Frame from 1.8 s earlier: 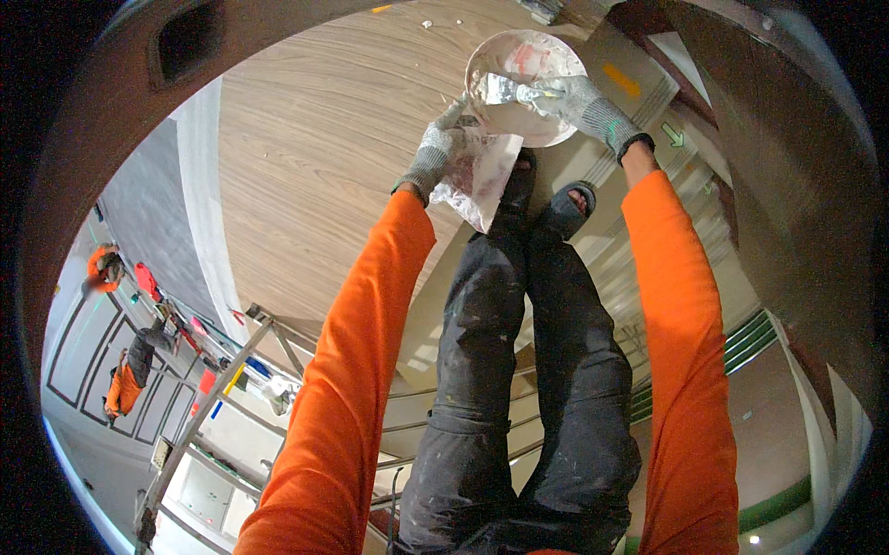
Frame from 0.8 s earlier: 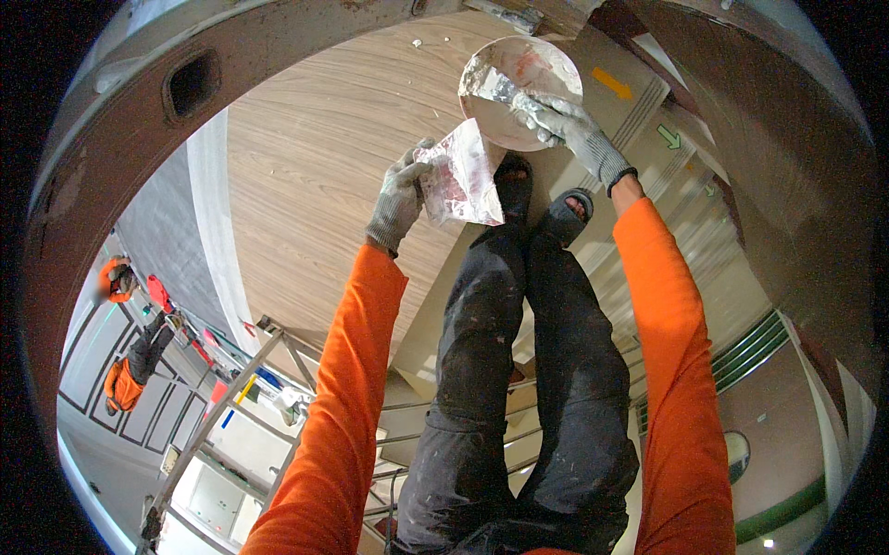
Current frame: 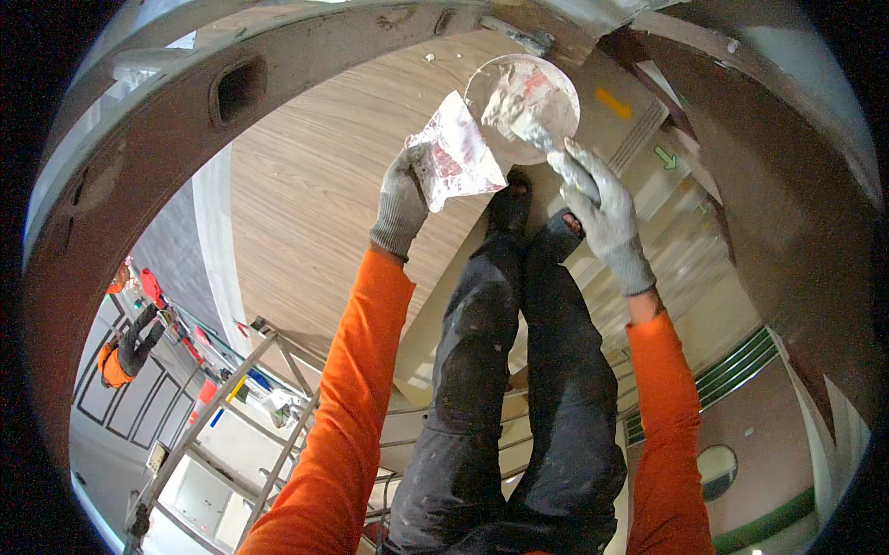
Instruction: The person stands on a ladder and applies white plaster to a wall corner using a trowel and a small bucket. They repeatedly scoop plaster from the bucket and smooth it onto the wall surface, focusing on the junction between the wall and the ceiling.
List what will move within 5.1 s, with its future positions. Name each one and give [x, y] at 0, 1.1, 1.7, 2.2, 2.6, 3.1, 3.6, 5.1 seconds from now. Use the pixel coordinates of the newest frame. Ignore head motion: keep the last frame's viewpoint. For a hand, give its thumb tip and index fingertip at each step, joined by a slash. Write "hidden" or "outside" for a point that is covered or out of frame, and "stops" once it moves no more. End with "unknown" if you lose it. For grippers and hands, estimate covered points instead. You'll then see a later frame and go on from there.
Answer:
wide plaster-covered scraper: [454, 155] [450, 140] [588, 157] [810, 174] [773, 59] hidden [773, 26] [713, 11]
small putty knife: [549, 148] [538, 123] hidden hidden hidden [621, 121] stops
left hand: [415, 148]/[439, 139] [394, 143]/[413, 121] [530, 219]/[567, 168] [811, 298]/[787, 207] [524, 184]/[550, 162] [422, 346]/[426, 331] [432, 362]/[433, 344] [430, 356]/[436, 336]
right hand: [569, 185]/[567, 148] [565, 164]/[553, 124] [658, 307]/[609, 205] [762, 282]/[761, 209] [768, 68]/[740, 49] unknown

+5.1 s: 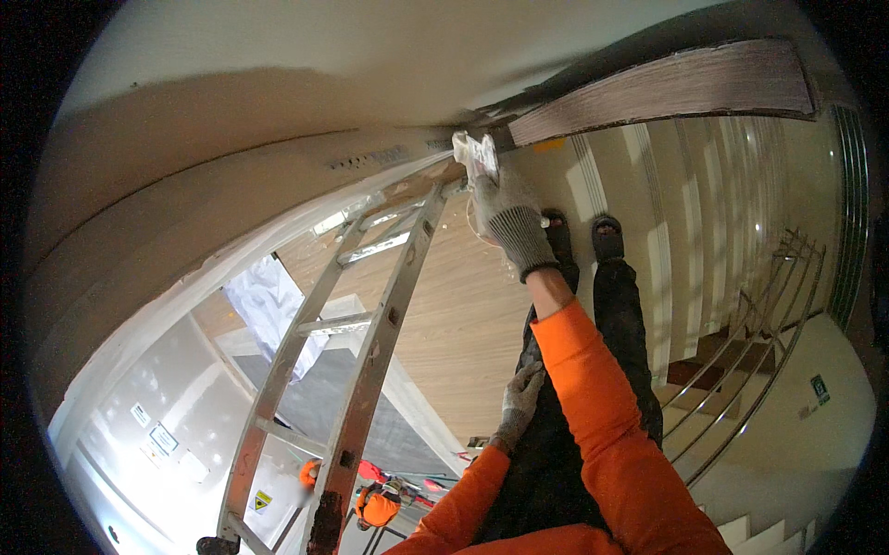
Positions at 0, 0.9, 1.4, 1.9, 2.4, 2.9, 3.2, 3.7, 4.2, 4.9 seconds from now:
wide plaster-covered scraper: [475, 158] [471, 142] [447, 154] [470, 146] [463, 140] [469, 156] [467, 175] [464, 146] [470, 164] [467, 142]
right hand: [481, 177]/[491, 175] [462, 151]/[475, 144] [448, 163]/[468, 157] [467, 150]/[477, 146] [469, 157]/[470, 142] [456, 150]/[467, 144] [466, 187]/[475, 163] [459, 162]/[471, 141] [474, 175]/[481, 160] [470, 159]/[471, 145]

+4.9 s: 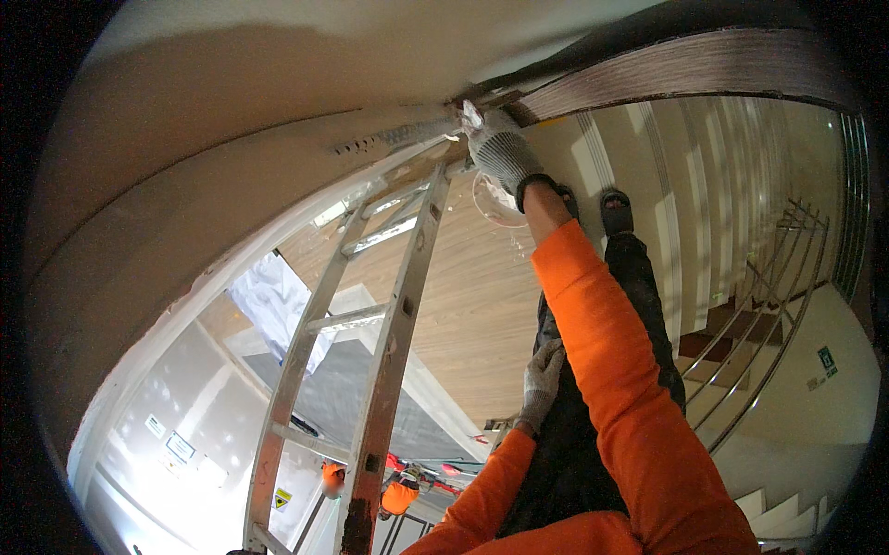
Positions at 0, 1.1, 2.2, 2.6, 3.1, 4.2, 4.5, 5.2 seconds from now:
wide plaster-covered scraper: [471, 121] [488, 168] [475, 154] [471, 151] [414, 186] [488, 133] [460, 149] [446, 189]
right hand: [475, 138]/[476, 123] [494, 177]/[489, 171] [476, 183]/[482, 160] [455, 133]/[467, 120] [443, 189]/[441, 157] [489, 145]/[495, 131] [453, 128]/[463, 121] [483, 223]/[456, 164]

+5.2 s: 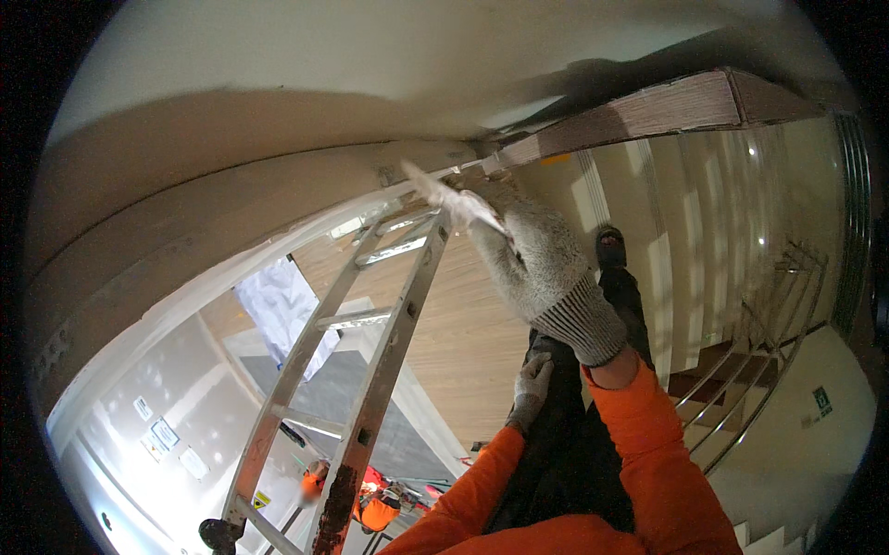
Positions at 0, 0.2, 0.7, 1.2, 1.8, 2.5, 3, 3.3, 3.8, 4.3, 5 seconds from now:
wide plaster-covered scraper: [456, 201] [412, 171] [458, 209] [466, 201] [418, 210] [479, 169] [454, 220] [489, 176] stops
left hand: [549, 363]/[549, 356] [550, 370]/[547, 364] [550, 366]/[549, 361] [548, 381]/[550, 377] [537, 373]/[539, 369] [547, 375]/[548, 372] [542, 369]/[543, 365] [537, 363]/[539, 357] stops
right hand: [478, 226]/[464, 186] [435, 211]/[422, 166] [473, 248]/[470, 216] [479, 200]/[481, 194] [414, 236]/[418, 223] [472, 188]/[485, 168] [455, 238]/[463, 212] [494, 184]/[502, 170] [475, 165]/[487, 162] [494, 168]/[502, 156] [490, 165]/[499, 164]

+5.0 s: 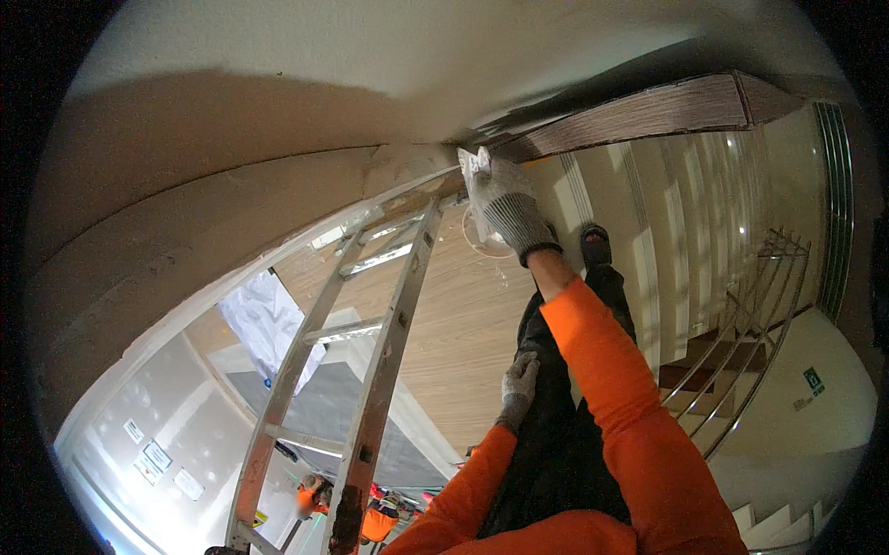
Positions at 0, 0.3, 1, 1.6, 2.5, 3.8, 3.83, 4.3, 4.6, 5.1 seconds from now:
wide plaster-covered scraper: [475, 178] [468, 148] [475, 178] [469, 154] [464, 200] [433, 222] [426, 220] [457, 233] [425, 201] [384, 291]
left hand: [535, 362]/[535, 357] [536, 360]/[536, 355] [539, 360]/[539, 354] [541, 363]/[541, 357] [539, 361]/[538, 355] [481, 374]/[478, 357] [464, 377]/[459, 357] [238, 515]/[215, 464] [410, 424]/[409, 403] [439, 419]/[445, 410]
right hand: [477, 170]/[485, 168] [459, 151]/[464, 144] [463, 160]/[460, 149] [464, 153]/[474, 151] [472, 181]/[474, 167] [402, 188]/[437, 180] [395, 191]/[431, 181] [470, 261]/[471, 207] [424, 219]/[439, 184] [389, 305]/[405, 259]

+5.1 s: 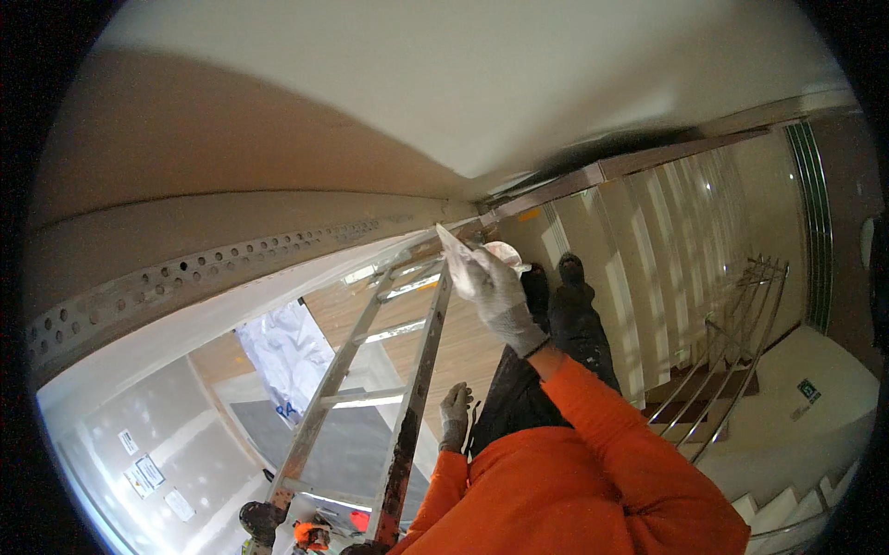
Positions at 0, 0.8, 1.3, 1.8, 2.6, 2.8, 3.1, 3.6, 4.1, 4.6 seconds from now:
wide plaster-covered scraper: [463, 258] [429, 257] [494, 231] [481, 230] [478, 234] [466, 240] [502, 236] [494, 229] [481, 237] [450, 230]
left hand: [462, 388]/[466, 385] [473, 399]/[476, 394] [475, 399]/[476, 395] [480, 396]/[483, 393] [494, 407]/[495, 404] [501, 402]/[504, 399] [495, 393]/[497, 388] [510, 413]/[511, 410] [503, 397]/[504, 392] [496, 392]/[497, 387]
right hand: [467, 261]/[471, 247] [445, 267]/[446, 270] [489, 224]/[499, 215] [465, 214]/[471, 212] [464, 212]/[470, 215] [448, 219]/[461, 222] [502, 207]/[508, 209] [482, 208]/[485, 210] [472, 206]/[472, 213] [465, 211]/[469, 206]

